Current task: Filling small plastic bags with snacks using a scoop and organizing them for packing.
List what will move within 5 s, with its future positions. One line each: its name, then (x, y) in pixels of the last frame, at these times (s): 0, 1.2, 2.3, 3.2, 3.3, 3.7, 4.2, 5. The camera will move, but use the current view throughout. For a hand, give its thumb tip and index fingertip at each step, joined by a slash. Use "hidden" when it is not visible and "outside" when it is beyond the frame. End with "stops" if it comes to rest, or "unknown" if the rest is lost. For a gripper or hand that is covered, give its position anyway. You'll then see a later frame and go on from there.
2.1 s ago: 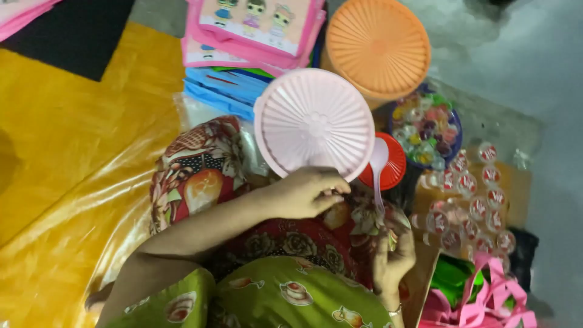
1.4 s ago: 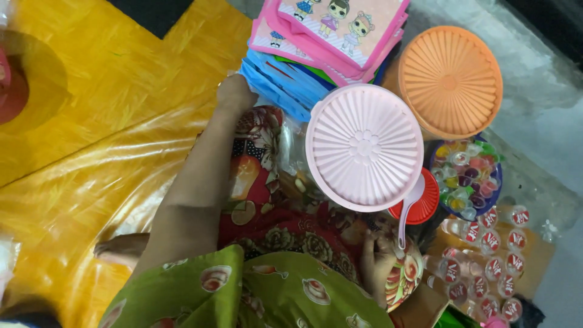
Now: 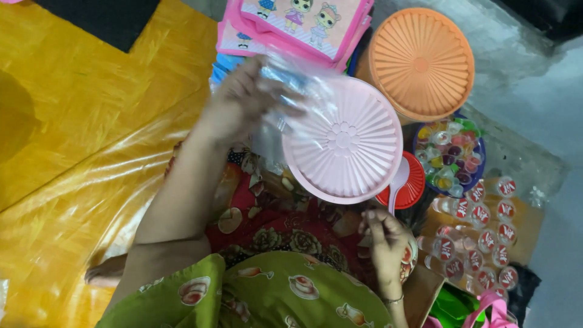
small clear plastic bag: (293, 96) (355, 203) (341, 209) (360, 210) (360, 212) (359, 199) (355, 200) (365, 197)
left hand: (279, 99)/(285, 67) (368, 186)/(364, 183) (370, 197)/(353, 185) (369, 190)/(353, 193) (373, 196)/(367, 185) (358, 205)/(371, 159) (362, 195)/(357, 185) (351, 220)/(379, 160)
right hand: (371, 217)/(364, 214) (382, 187)/(381, 209) (383, 182)/(380, 192) (382, 195)/(383, 197) (387, 195)/(386, 202) (377, 195)/(376, 201) (378, 202)/(377, 203) (369, 197)/(369, 194)

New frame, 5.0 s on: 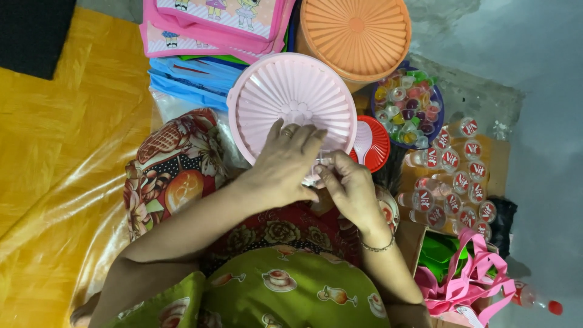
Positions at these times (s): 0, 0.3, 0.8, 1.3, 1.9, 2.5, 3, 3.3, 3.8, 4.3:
pink plastic scoop: (363, 142) (363, 142) (363, 142) (363, 142) (363, 142) (363, 142) (374, 137) (437, 97) (370, 29) (354, 52)
small clear plastic bag: (317, 170) (303, 122) (302, 132) (299, 122) (305, 128) (305, 126) (296, 116) (304, 92) (318, 50) (308, 52)
round orange ribbed lid: (355, 26) (355, 26) (363, 12) outside (490, 73) (439, 126) (450, 118) stops
left hand: (311, 197)/(322, 130) (319, 177)/(331, 128) (315, 149)/(309, 110) (309, 141)/(307, 105) (314, 149)/(312, 115) (320, 147)/(307, 97) (317, 134)/(300, 89) (322, 113)/(305, 56) (336, 72)/(324, 8) (324, 72)/(314, 19)
right hand: (319, 169)/(318, 166) (324, 162)/(319, 155) (373, 88)/(380, 62) (400, 58)/(399, 51) (464, 126)/(471, 123) (398, 153)/(411, 151) (368, 183)/(376, 153) (436, 132)/(438, 123) (379, 39)/(381, 43) (368, 48)/(363, 45)

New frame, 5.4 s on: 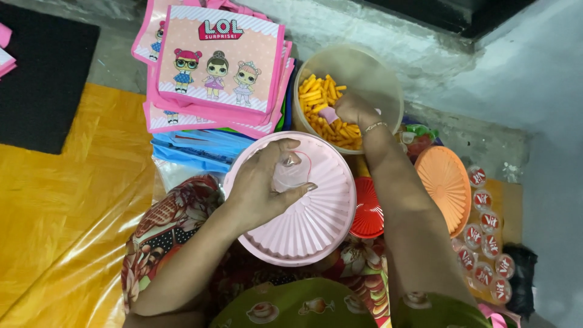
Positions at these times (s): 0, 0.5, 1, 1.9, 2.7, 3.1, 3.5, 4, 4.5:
pink plastic scoop: (331, 114) (334, 115) (344, 81) (397, 65) (405, 44) (394, 71) (423, 94) (403, 131) (418, 136)
small clear plastic bag: (291, 170) (293, 171) (313, 115) (359, 102) (362, 82) (367, 114) (376, 110) (371, 141) (368, 140)
left hand: (306, 188)/(297, 146) (307, 191)/(294, 141) (325, 134)/(304, 84) (379, 95)/(364, 53) (373, 91)/(352, 46) (395, 109)/(369, 43) (354, 131)/(358, 120) (357, 140)/(351, 132) (360, 137)/(360, 119)
right hand: (342, 110)/(336, 113) (337, 111)/(333, 108) (364, 77)/(361, 87) (427, 64)/(424, 63) (407, 73)/(417, 55) (401, 96)/(402, 84) (424, 111)/(423, 105) (418, 147)/(412, 138) (424, 153)/(417, 141)

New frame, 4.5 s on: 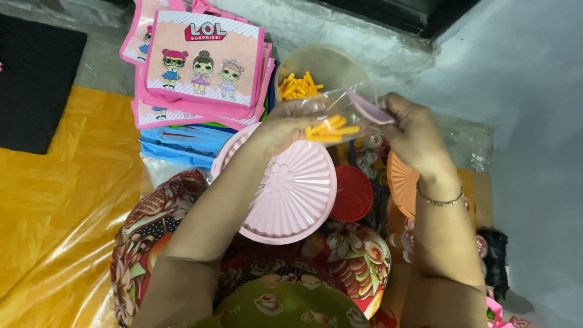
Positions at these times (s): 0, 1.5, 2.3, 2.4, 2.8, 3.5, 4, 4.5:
pink plastic scoop: (372, 109) (355, 109) (359, 99) (361, 96) (360, 102) (355, 104) hidden hidden
small clear plastic bag: (332, 118) (333, 107) (294, 75) (293, 73) (297, 82) (296, 84) stops
left hand: (325, 116)/(326, 103) (344, 124)/(323, 91) (312, 93)/(278, 54) (312, 91)/(278, 51) (313, 102)/(286, 65) (312, 106)/(287, 73) (314, 103)/(291, 81) (311, 107)/(290, 88)
right hand: (379, 124)/(371, 114) (350, 128)/(356, 103) (330, 103)/(334, 95) (329, 104)/(332, 95) (323, 109)/(322, 96) (309, 103)/(300, 82) (319, 79)/(303, 83) (316, 91)/(305, 86)

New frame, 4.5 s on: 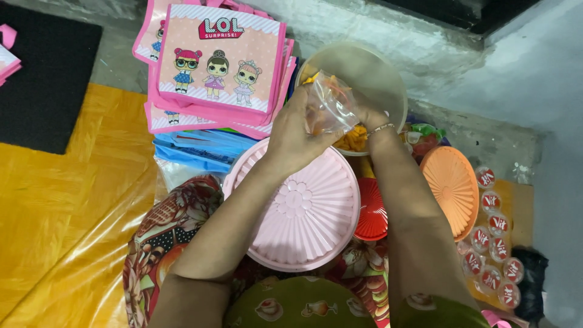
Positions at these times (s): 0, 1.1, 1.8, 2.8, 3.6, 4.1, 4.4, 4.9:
pink plastic scoop: hidden (408, 53) (433, 31) (424, 60) (365, 82) (394, 88) (390, 94) (340, 121)
small clear plastic bag: (329, 106) (357, 65) (381, 66) (382, 95) (327, 65) (329, 71) (327, 73) (333, 78)
left hand: (346, 129)/(322, 105) (354, 89)/(337, 45) (388, 86)/(366, 45) (356, 118)/(362, 103) (341, 83)/(315, 61) (340, 89)/(318, 74) (337, 93)/(318, 71) (345, 99)/(327, 75)
right hand: (347, 91)/(335, 84) (430, 58)/(417, 49) (437, 46)/(454, 32) (430, 85)/(426, 72) (386, 71)/(387, 88) (353, 89)/(360, 95) (351, 102)/(357, 97) (338, 118)/(344, 120)

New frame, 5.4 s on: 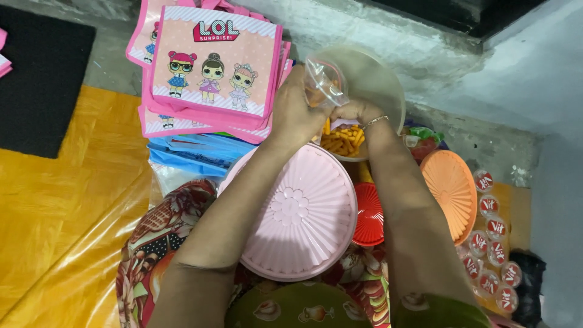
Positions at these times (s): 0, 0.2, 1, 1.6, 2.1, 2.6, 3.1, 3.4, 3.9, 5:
pink plastic scoop: (344, 122) (346, 119) (371, 79) (397, 82) (398, 69) (377, 82) (369, 74) (364, 74) (371, 60) (374, 85)
small clear plastic bag: (324, 84) (321, 83) (327, 69) (353, 66) (359, 86) (356, 93) (353, 88) (352, 87) (352, 85) (358, 98)
left hand: (333, 102)/(317, 82) (333, 102)/(312, 80) (330, 90)/(311, 69) (353, 84)/(336, 60) (356, 101)/(345, 74) (353, 107)/(344, 78) (349, 108)/(343, 55) (346, 106)/(345, 66) (349, 100)/(340, 55) (377, 108)/(347, 41)
right hand: (330, 121)/(331, 120) (334, 115)/(336, 115) (377, 69)/(374, 79) (404, 77)/(398, 80) (417, 63)/(407, 66) (383, 85)/(382, 80) (380, 79)/(375, 76) (381, 76)/(380, 72) (393, 73)/(387, 54) (382, 100)/(381, 88)

